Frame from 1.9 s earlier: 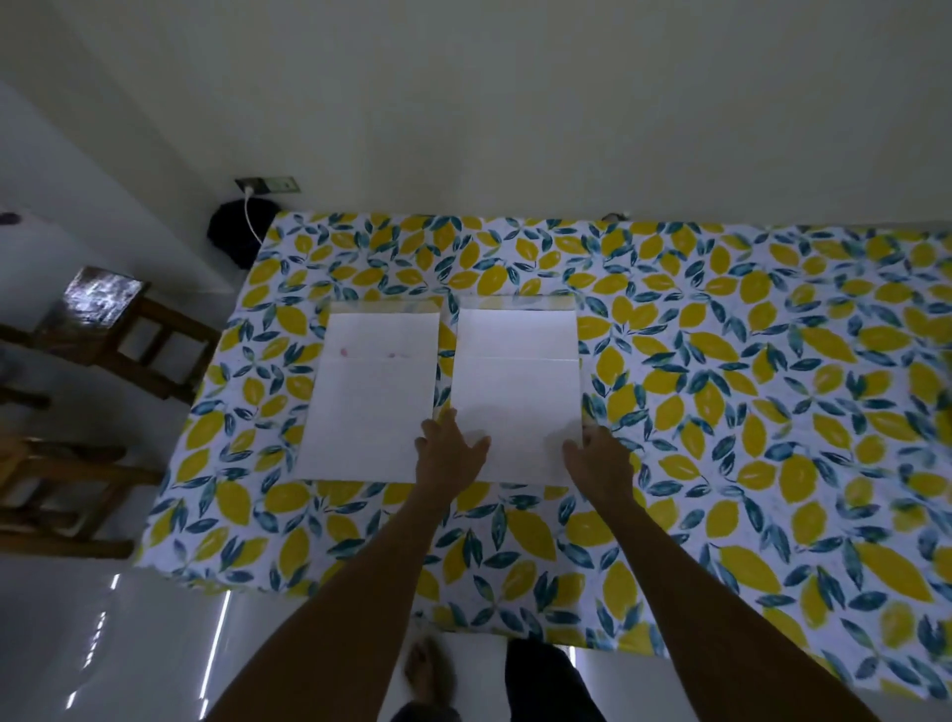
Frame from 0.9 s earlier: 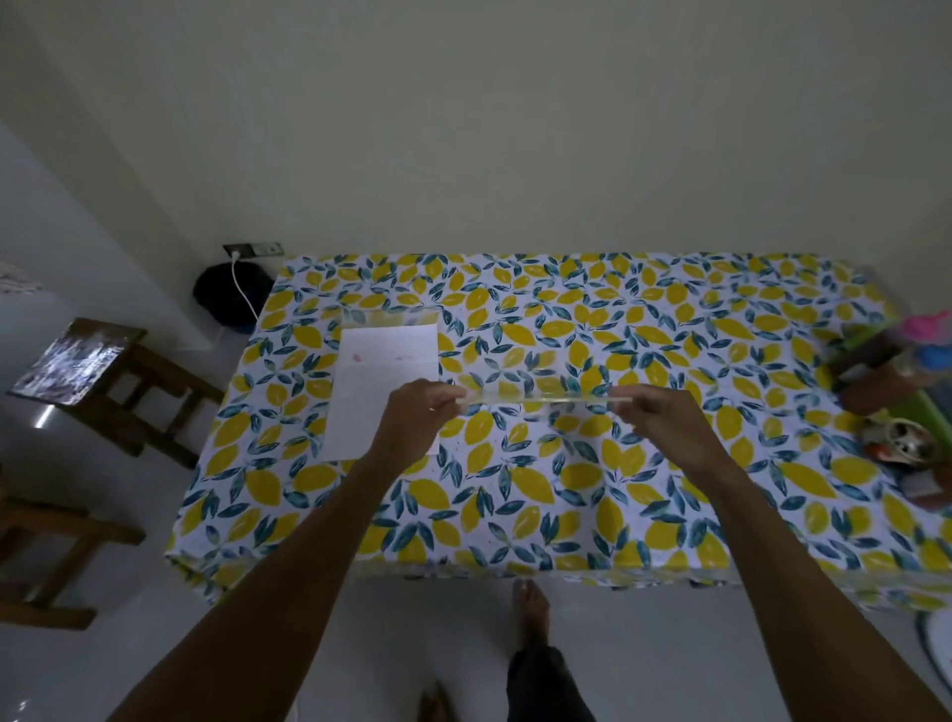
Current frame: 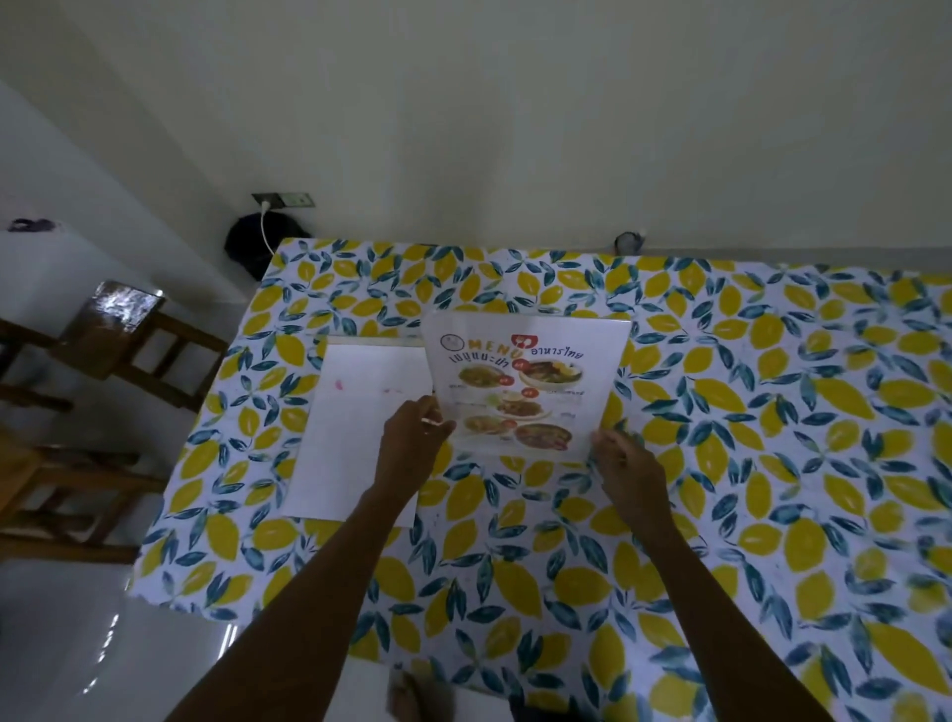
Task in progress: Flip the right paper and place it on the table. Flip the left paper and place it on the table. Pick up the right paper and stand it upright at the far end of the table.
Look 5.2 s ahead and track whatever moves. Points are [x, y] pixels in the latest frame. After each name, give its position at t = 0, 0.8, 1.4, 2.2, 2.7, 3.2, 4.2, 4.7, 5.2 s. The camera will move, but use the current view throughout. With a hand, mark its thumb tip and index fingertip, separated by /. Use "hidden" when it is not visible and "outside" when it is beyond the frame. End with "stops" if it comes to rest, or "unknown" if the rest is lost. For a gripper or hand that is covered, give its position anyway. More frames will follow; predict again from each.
Chinese food menu in clear stand: [357, 427] [357, 427] [357, 427] [272, 542] [301, 421] [337, 373] [317, 379] stops
left hand: [454, 423]/[440, 423] [336, 461]/[329, 447] [275, 491]/[282, 486] [160, 559]/[164, 541] [226, 423]/[220, 434] [286, 422]/[273, 429] [297, 459]/[282, 450] [428, 480]/[414, 462] [474, 438]/[431, 413]
right hand: [597, 435]/[595, 434] [458, 493]/[470, 488] [385, 520]/[403, 508] [335, 600]/[346, 572] [365, 434]/[377, 427] [399, 426]/[413, 416] [427, 466]/[440, 435] [555, 485]/[561, 452] [589, 453]/[600, 437]

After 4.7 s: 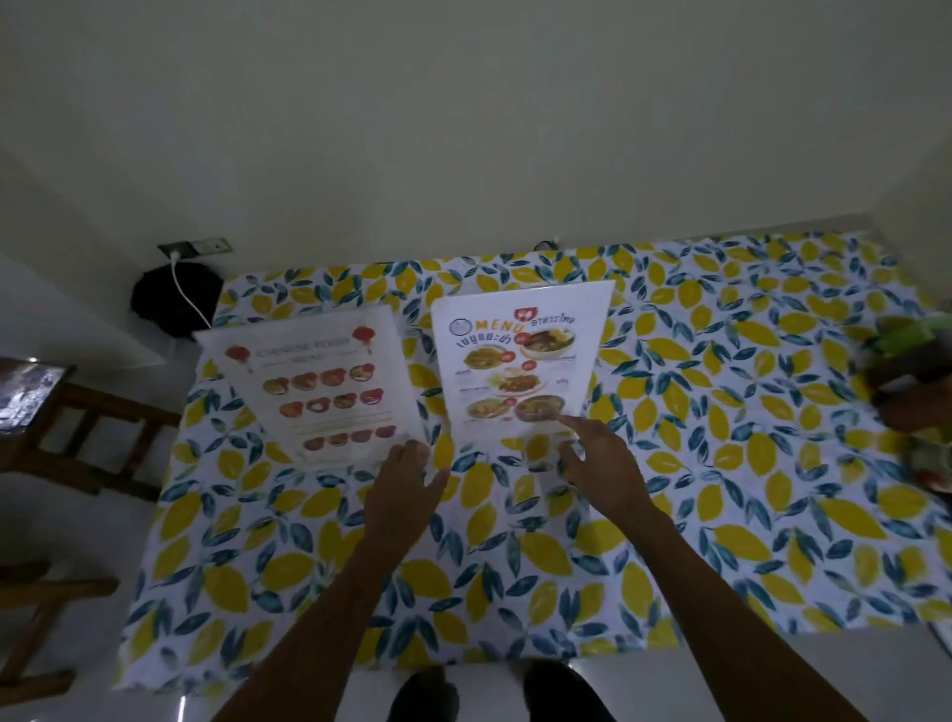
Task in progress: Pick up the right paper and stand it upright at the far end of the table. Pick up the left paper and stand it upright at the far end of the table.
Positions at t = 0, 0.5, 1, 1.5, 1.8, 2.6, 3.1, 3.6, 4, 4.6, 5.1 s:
Thai food menu in clear stand: [518, 365] [518, 365] [534, 347] [708, 252] [808, 187] [837, 194] [828, 195] [822, 199] [819, 200] [824, 209] [824, 209]
left hand: [446, 468]/[426, 458] [481, 421]/[433, 408] [488, 397]/[468, 384] [669, 289]/[656, 269] [767, 235]/[751, 226] [816, 226]/[802, 215] [813, 225]/[798, 225] [811, 225]/[794, 227] [817, 226]/[798, 218] [800, 259]/[766, 235] [647, 373]/[608, 340]
right hand: [564, 444]/[561, 416] [585, 412]/[589, 398] [601, 382]/[617, 389] [779, 295]/[789, 299] [879, 227]/[885, 232] [910, 217]/[910, 217] [910, 221]/[917, 224] [911, 220]/[917, 228] [915, 224]/[919, 219] [934, 243]/[944, 223] [752, 347]/[755, 310]

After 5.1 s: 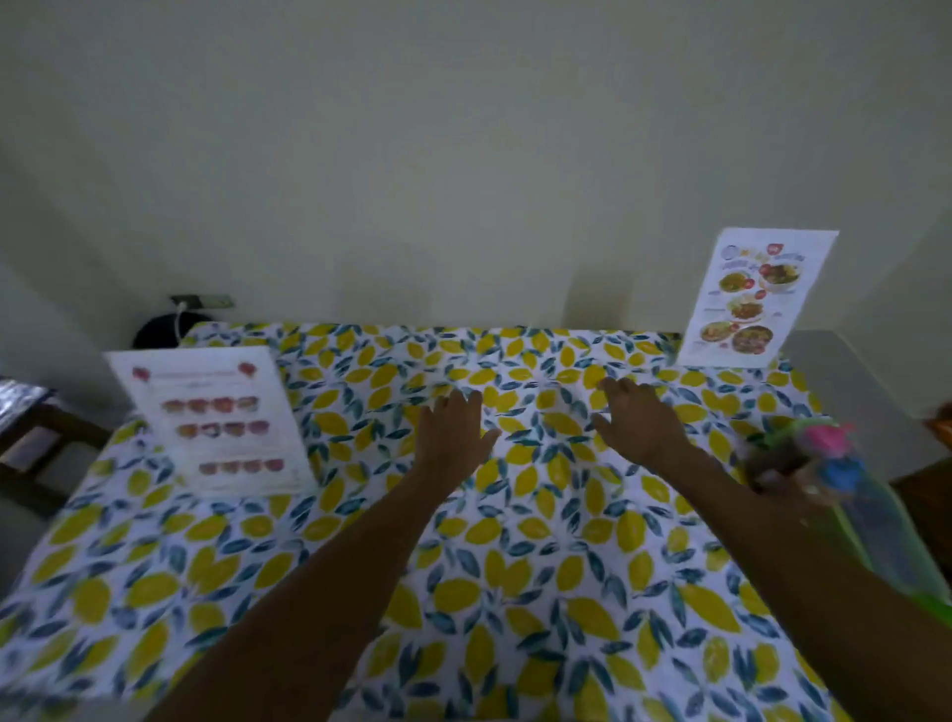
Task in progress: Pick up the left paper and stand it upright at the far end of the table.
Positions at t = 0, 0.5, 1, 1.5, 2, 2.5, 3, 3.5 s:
Chinese food menu in clear stand: [220, 423] [220, 423] [220, 423] [202, 394] [172, 281] [193, 267] [206, 270] [203, 266]
left hand: [493, 430]/[469, 399] [273, 507]/[243, 477] [161, 473]/[121, 443] [139, 404]/[142, 414] [112, 291]/[114, 299] [141, 277]/[146, 284] [158, 282]/[158, 287] [157, 284]/[159, 281]
right hand: [588, 417]/[599, 387] [370, 471]/[379, 431] [280, 462]/[299, 444] [275, 414]/[288, 416] [235, 305]/[247, 309] [248, 290]/[261, 296] stops

